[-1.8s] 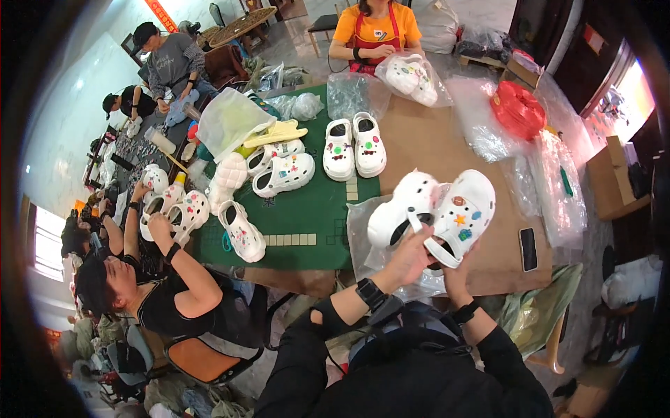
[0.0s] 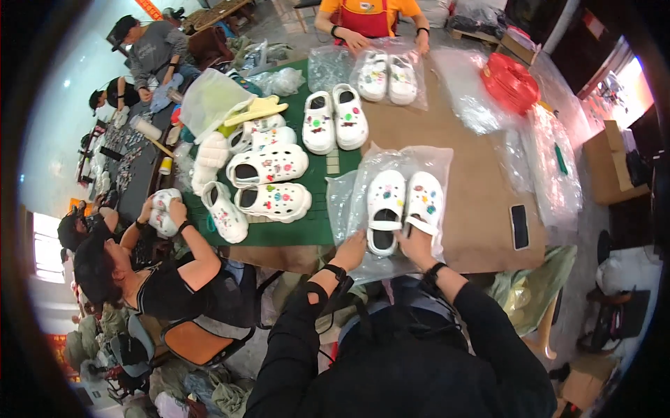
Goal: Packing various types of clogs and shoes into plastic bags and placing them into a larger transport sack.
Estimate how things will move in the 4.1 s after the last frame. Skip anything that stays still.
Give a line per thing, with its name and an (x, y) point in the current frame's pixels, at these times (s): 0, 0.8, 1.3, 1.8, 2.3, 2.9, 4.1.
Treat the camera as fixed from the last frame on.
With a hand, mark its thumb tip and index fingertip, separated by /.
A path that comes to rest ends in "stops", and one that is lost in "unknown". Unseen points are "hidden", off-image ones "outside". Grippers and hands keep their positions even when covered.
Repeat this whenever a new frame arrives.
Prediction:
white clog with starfish charm: (423, 204) (474, 207) (439, 262) (431, 239) (440, 232) (417, 222) (423, 226)
white clog with colorful charms: (385, 209) (444, 228) (424, 299) (418, 277) (407, 246) (386, 237) (390, 242)
clear plastic bag: (406, 193) (399, 203) (405, 190) (404, 192) (406, 187) (389, 181) (383, 191)
left hand: (361, 249)/(365, 239) (374, 255)/(375, 254) (379, 243)/(385, 235) (376, 251)/(392, 236) (385, 259)/(403, 242) (386, 252)/(389, 246) (395, 257)/(398, 245)
right hand: (399, 232)/(413, 217) (465, 248)/(467, 238) (448, 300)/(445, 285) (440, 273)/(437, 259) (427, 257)/(430, 255) (406, 254)/(408, 240) (440, 209)/(441, 201)

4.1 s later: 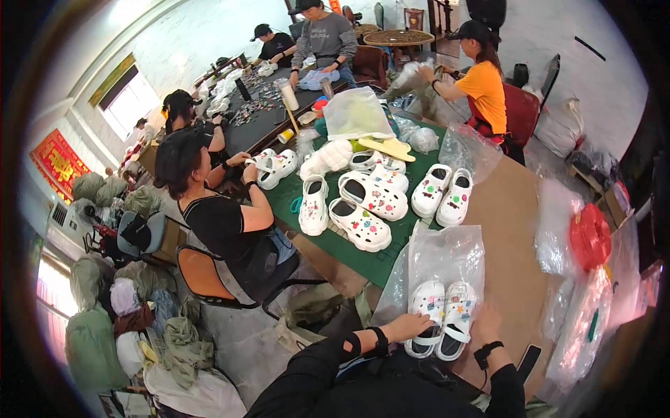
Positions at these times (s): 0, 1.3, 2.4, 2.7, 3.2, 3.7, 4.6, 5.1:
white clog with starfish charm: (457, 317) (457, 317) (473, 280) (474, 283) (453, 280) (359, 291) (330, 312) (316, 305)
white clog with colorful charms: (425, 316) (424, 320) (440, 278) (439, 287) (432, 277) (340, 308) (306, 321) (288, 316)
clear plastic bag: (447, 274) (458, 282) (468, 280) (462, 289) (440, 278) (353, 299) (318, 323) (305, 314)
green woven transport sack: (319, 313) (319, 313) (319, 313) (319, 313) (319, 313) (310, 336) (304, 327) (308, 336)
left hand: (420, 329)/(430, 322) (407, 319)/(405, 318) (416, 282)/(420, 290) (435, 303)/(439, 308) (382, 292)/(387, 282) (286, 349)/(278, 342) (256, 346)/(254, 346) (249, 346)/(257, 345)
right hand: (479, 315)/(483, 309) (468, 335)/(470, 332) (524, 276)/(529, 272) (443, 321)/(463, 275) (457, 302)/(449, 288) (398, 302)/(392, 295) (312, 347)/(301, 340) (295, 334)/(286, 330)

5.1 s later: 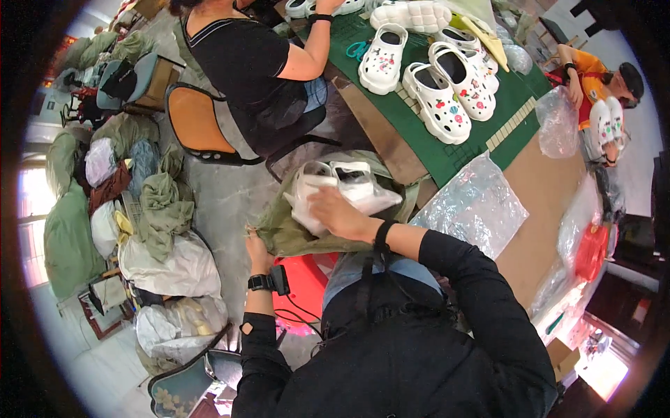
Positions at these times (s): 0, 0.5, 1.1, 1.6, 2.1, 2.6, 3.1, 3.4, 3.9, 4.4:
white clog with starfish charm: (358, 186) (345, 199) (345, 199) (345, 199) hidden hidden hidden hidden hidden hidden
white clog with colorful charms: (314, 192) (332, 208) (332, 208) (332, 208) hidden hidden hidden hidden hidden hidden
green woven transport sack: (319, 214) (318, 224) (317, 233) (321, 229) (326, 217) (344, 210) (353, 218) stops
translucent plastic bag: outside outside outside outside outside outside outside outside (484, 111) (558, 170)
left hand: (250, 225)/(259, 223) (273, 235)/(280, 232) (364, 363)/(373, 363) (376, 358)/(377, 360) (346, 345)/(352, 346) (329, 293)/(332, 297) (308, 267)/(309, 272) (297, 251)/(298, 257) (314, 209)/(311, 216) (407, 164)/(398, 140)
right hand: (323, 221)/(314, 214) (372, 266)/(373, 250) (388, 259)/(389, 245) (394, 251)/(392, 238) (395, 249)/(392, 237) (398, 230)/(395, 220) (467, 167)/(485, 149) (451, 166)/(470, 147) (481, 152)/(486, 133) (554, 215)/(553, 210)

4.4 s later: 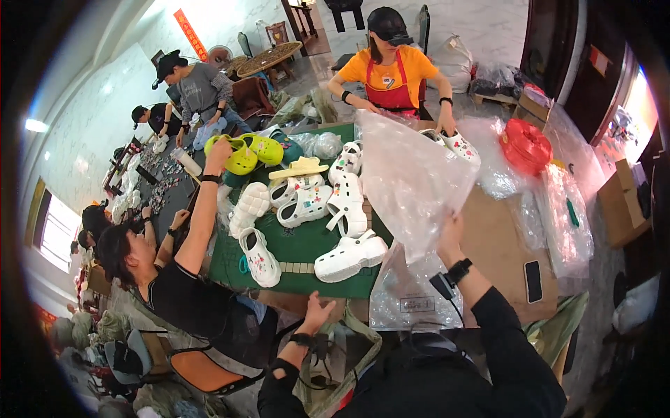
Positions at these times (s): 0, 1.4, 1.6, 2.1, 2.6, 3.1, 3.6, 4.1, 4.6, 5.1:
translucent plastic bag: (414, 183) (441, 275) (437, 274) (465, 265) (465, 265) (465, 265) (465, 265) (465, 265) (470, 291) (449, 299)
white clog with red and dark charms: (351, 257) (366, 256) (357, 225) (394, 205) (449, 238) (475, 268) (462, 260) (428, 252) (429, 246) (426, 246)
white clog with red and purple charms: (349, 204) (349, 204) hidden hidden hidden (441, 315) (451, 306) (446, 308) (425, 285) (422, 282)
left hand: (332, 303)/(317, 293) (350, 263)/(341, 253) (331, 246)/(329, 234) (344, 256)/(350, 234) (395, 263)/(413, 254) (427, 269)/(440, 267) (417, 262)/(435, 266) (396, 254)/(409, 262) (405, 307)/(403, 306) (410, 334)/(423, 319)
right hand: (447, 209)/(444, 206) (425, 302)/(429, 297) (418, 305)/(423, 293) (437, 267)/(460, 228) (443, 292)/(459, 267) (448, 304)/(456, 289) (476, 302)/(473, 292) (475, 303)/(472, 295) (453, 284)/(454, 274) (440, 280)/(444, 261)

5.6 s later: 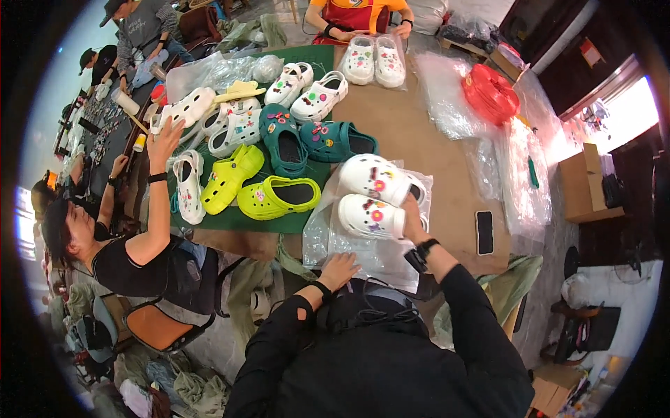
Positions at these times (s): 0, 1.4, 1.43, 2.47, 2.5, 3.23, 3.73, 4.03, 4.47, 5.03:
translucent plastic bag: (377, 249) (431, 220) (430, 214) (349, 237) (348, 236) (376, 212) (388, 207) (383, 216) (380, 215) (391, 204)
white clog with red and dark charms: (380, 180) (440, 256) (438, 255) (429, 227) (428, 225) (408, 230) stops
white clog with red and purple charms: (374, 216) (409, 274) (408, 273) (398, 242) (397, 241) (374, 242) stops
left hand: (350, 273)/(360, 265) (381, 264)/(407, 254) (380, 261)/(402, 249) (408, 246)/(412, 240) (408, 247)/(412, 241) (367, 249)/(378, 234) (354, 246)/(357, 235) (357, 240)/(353, 232) (354, 243)/(351, 244) (354, 263)/(347, 262)
right hand: (389, 204)/(386, 192) (426, 276)/(432, 260) (424, 276)/(430, 260) (380, 221)/(379, 206) (382, 221)/(381, 207) (410, 268)/(403, 254) (413, 225)/(413, 212) (426, 225)/(426, 215) (428, 218)/(428, 212) (427, 237)/(426, 233)

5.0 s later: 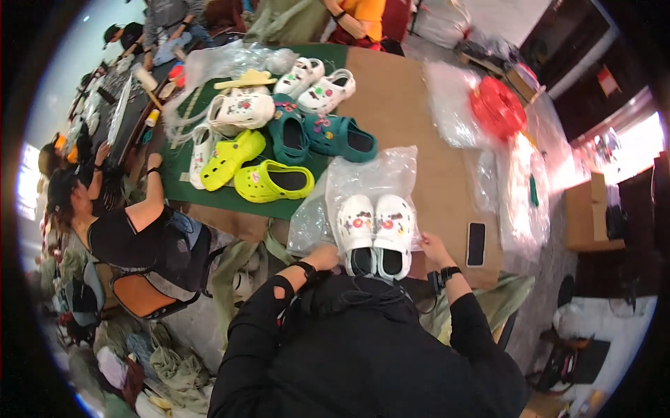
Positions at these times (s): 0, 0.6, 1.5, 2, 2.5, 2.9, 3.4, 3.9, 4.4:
translucent plastic bag: (372, 193) (371, 192) (372, 207) (371, 210) (378, 187) (358, 201) (359, 197) (356, 198) (362, 203)
white clog with red and dark charms: (394, 235) (394, 235) (402, 179) (399, 181) (414, 161) (378, 241) stops
white clog with red and purple charms: (357, 234) (357, 234) (344, 202) (338, 205) (345, 177) (337, 240) stops
left hand: (341, 259)/(334, 257) (337, 251)/(330, 251) (306, 204)/(311, 221) (300, 207)/(308, 224) (304, 191)/(301, 196) (316, 231)/(314, 223) (337, 218)/(333, 215) (330, 242)/(335, 236) (333, 270)/(323, 260)
right hand: (418, 243)/(417, 239) (413, 248)/(412, 247) (439, 168)/(443, 177) (439, 169)/(443, 177) (456, 159)/(449, 168) (406, 250)/(403, 252) (385, 217)/(383, 219) (384, 231)/(386, 226) (405, 258)/(407, 247)

